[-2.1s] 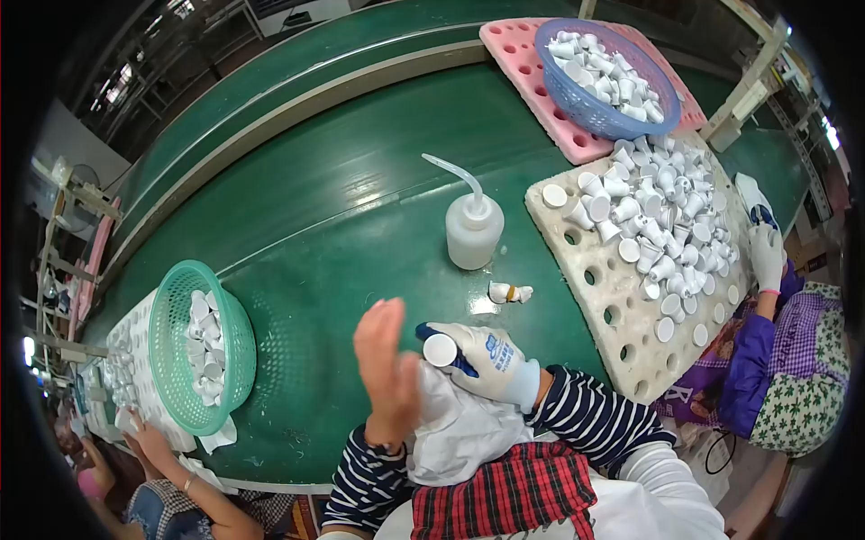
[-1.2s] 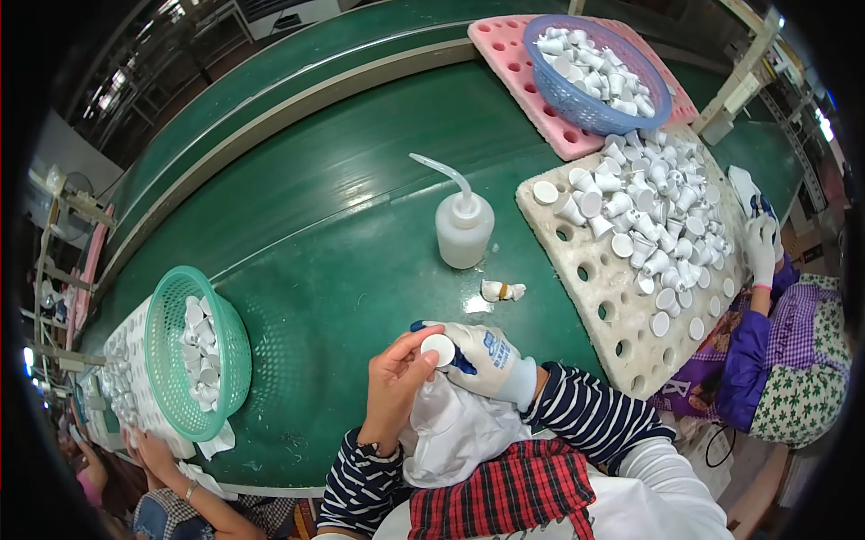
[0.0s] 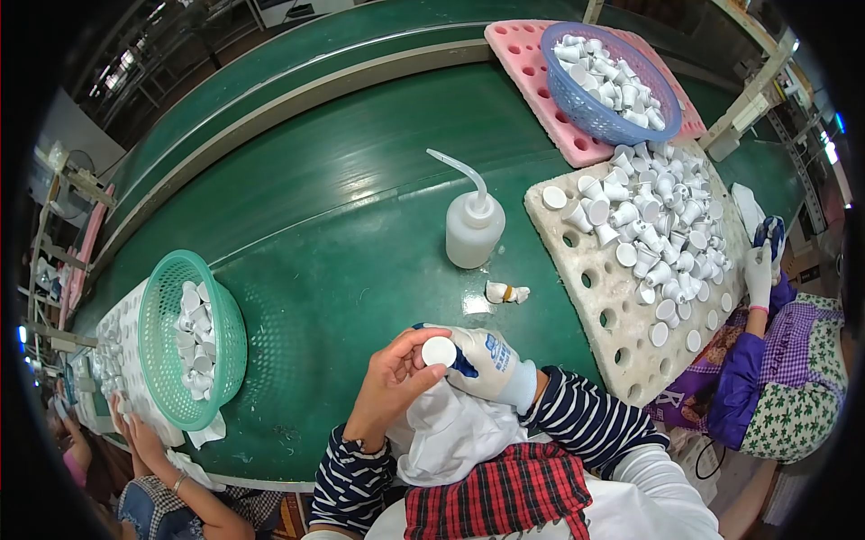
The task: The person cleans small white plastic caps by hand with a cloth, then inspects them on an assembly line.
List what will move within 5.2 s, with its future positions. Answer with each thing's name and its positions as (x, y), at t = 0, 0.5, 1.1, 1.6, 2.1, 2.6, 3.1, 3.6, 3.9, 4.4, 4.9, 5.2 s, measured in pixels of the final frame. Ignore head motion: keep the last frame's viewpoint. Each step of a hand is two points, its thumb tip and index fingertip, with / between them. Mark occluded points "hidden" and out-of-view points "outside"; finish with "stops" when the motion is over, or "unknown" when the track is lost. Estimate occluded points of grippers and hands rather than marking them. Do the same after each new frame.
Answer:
small white plastic cap: (439, 352) (431, 361) (412, 339) (434, 348) (438, 344) (435, 342) (436, 343) (439, 350) (453, 325) (441, 341) (206, 333) hidden
left hand: (443, 368)/(445, 335) (433, 349)/(430, 347) (435, 355)/(410, 320) (447, 364)/(432, 337) (435, 361)/(430, 335) (438, 359)/(426, 330) (435, 358)/(427, 329) (412, 344)/(425, 340) (410, 337)/(416, 326) (447, 369)/(436, 324) (222, 336)/(196, 317) (247, 351)/(229, 329)
right hand: (440, 370)/(426, 332) (435, 376)/(422, 339) (447, 359)/(428, 322) (454, 360)/(431, 331) (463, 345)/(435, 326) (456, 361)/(438, 312) (459, 371)/(441, 315) (456, 372)/(440, 323) (474, 340)/(441, 314) (467, 345)/(440, 328) (573, 295)/(583, 237) (580, 232)/(578, 196)

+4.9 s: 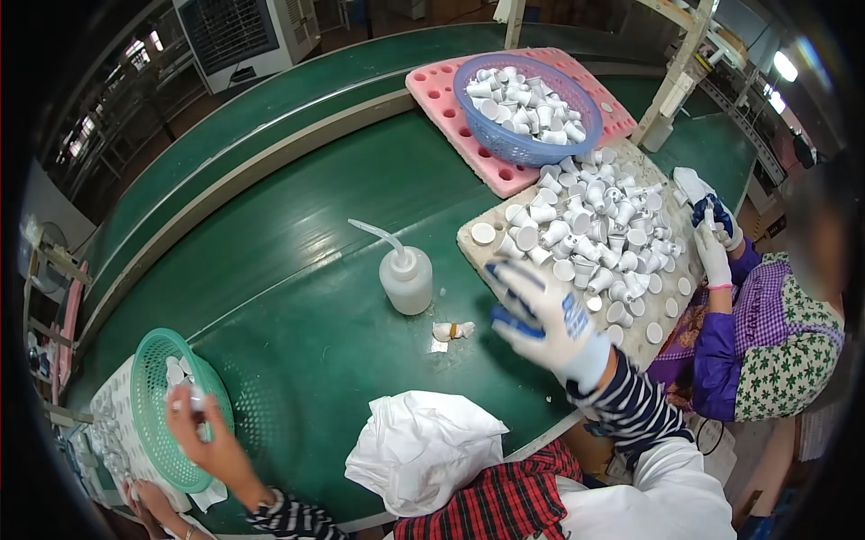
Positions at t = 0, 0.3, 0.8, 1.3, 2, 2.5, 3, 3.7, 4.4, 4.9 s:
small white plastic cap: hidden hidden (485, 333) (407, 386) (401, 398) (407, 392) (407, 393) (407, 391) (406, 395) (406, 388)
left hand: (207, 401)/(183, 387) (229, 412)/(211, 394) (406, 402)/(401, 378) (394, 388)/(401, 375) (412, 393)/(404, 382) (393, 391)/(403, 377) (399, 391)/(405, 378) (396, 387)/(404, 374) (390, 381)/(395, 385) (415, 397)/(406, 373)
right hand: (502, 322)/(500, 268) (507, 261)/(500, 229) (502, 350)/(483, 283) (416, 402)/(394, 358) (418, 408)/(394, 377) (415, 401)/(395, 369) (414, 400)/(392, 369) (417, 393)/(403, 367) stops

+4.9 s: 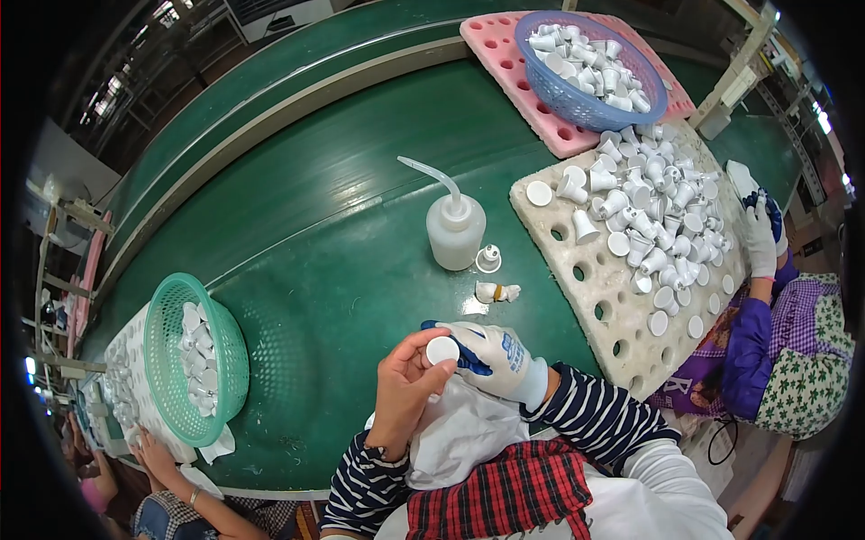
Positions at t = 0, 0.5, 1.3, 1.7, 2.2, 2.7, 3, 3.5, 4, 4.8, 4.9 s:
left hand: (450, 363)/(444, 335) (401, 333)/(404, 339) (454, 365)/(438, 339) (454, 367)/(440, 340) (449, 366)/(436, 337) (445, 365)/(434, 334) (448, 368)/(438, 336) (445, 365)/(432, 333) (441, 360)/(433, 340) (349, 347)/(340, 321) (382, 351)/(373, 322)
right hand: (450, 364)/(438, 328) (444, 372)/(430, 328) (470, 344)/(442, 337) (464, 369)/(436, 328) (466, 357)/(440, 328) (468, 370)/(444, 319) (468, 366)/(444, 319) (462, 378)/(444, 323) (463, 382)/(444, 342) (486, 274)/(496, 239) (491, 275)/(500, 239)

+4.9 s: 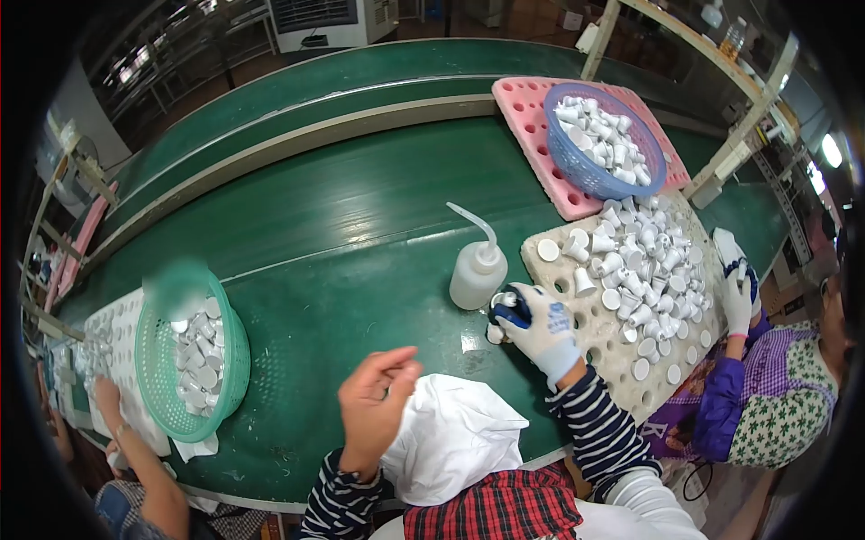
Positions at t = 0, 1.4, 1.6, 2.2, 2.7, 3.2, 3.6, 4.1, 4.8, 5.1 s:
small white plastic cap: (504, 301) (429, 375) (442, 373) (443, 370) (438, 379) (452, 367) (452, 370) (449, 373) (445, 360) (447, 372)
small cloth wad with a brown band: (496, 333) (496, 333) (496, 333) (496, 333) (496, 333) (496, 333) (496, 333) (496, 333) (501, 343) (460, 369)
left hand: (407, 370)/(402, 344) (441, 368)/(443, 362) (437, 370)/(447, 361) (423, 360)/(432, 358) (433, 362)/(426, 365) (453, 396)/(448, 348) (448, 383)/(449, 352) (459, 394)/(449, 357) (449, 372)/(448, 353) (432, 364)/(452, 361)
right hand: (503, 316)/(513, 285) (436, 387)/(423, 367) (439, 377)/(430, 351) (438, 381)/(434, 341) (435, 388)/(430, 359) (442, 388)/(441, 364) (444, 385)/(440, 364) (445, 393)/(433, 346) (492, 359)/(498, 325) (462, 386)/(462, 357)

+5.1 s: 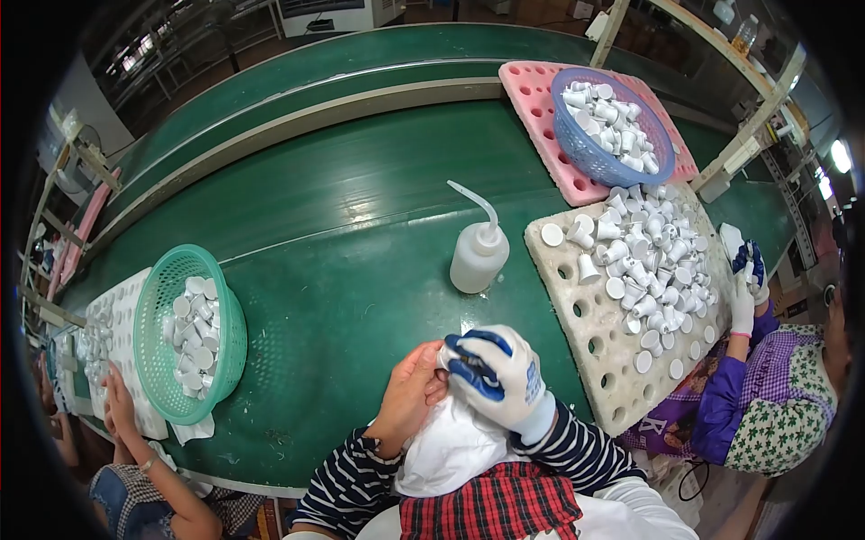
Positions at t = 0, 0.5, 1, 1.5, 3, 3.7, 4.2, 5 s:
small white plastic cap: (445, 356) (437, 356) (440, 357) (413, 349) (407, 384) (433, 395) (419, 378) (420, 378)
small cloth wad with a brown band: (457, 354) (442, 349) (462, 339) (484, 329) (484, 329) (484, 329) (476, 333) (467, 342)
left hand: (430, 348)/(450, 345) (421, 340)/(439, 343) (416, 341)/(437, 347) (392, 329)/(411, 346) (399, 349)/(408, 381) (416, 368)/(436, 385) (392, 355)/(419, 370) (404, 353)/(423, 364)
right hand: (459, 371)/(460, 341) (445, 385)/(436, 358) (457, 365)/(459, 341) (470, 369)/(492, 321) (454, 409)/(449, 361) (444, 390)/(441, 350) (490, 342)/(493, 306) (431, 393)/(423, 374)

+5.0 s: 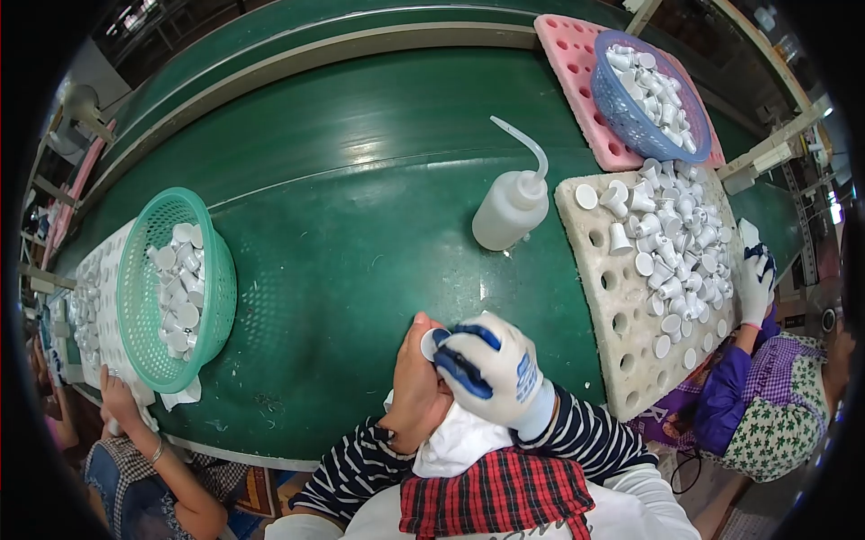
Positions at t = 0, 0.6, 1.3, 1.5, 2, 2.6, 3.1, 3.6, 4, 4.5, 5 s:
small cloth wad with a brown band: (498, 310) (488, 316) (510, 303) (483, 336) (475, 331) (467, 325) hidden hidden hidden hidden hidden
left hand: (416, 314)/(437, 329) (424, 314)/(438, 332) (426, 315)/(441, 332) (424, 314)/(442, 332) (432, 314)/(445, 330) (434, 315)/(446, 335) (437, 317)/(447, 332) (437, 318)/(454, 324) (439, 320)/(455, 327) (441, 317)/(449, 337) (441, 320)/(446, 337)
right hand: (449, 365)/(441, 344) (483, 326)/(484, 294) (510, 319)/(514, 251) (481, 351)/(485, 308) (457, 360)/(458, 341) (466, 341)/(467, 310) (474, 357)/(476, 334) (448, 364)/(446, 343) (444, 359)/(442, 336) (475, 363)/(475, 339) (476, 358)/(481, 336)

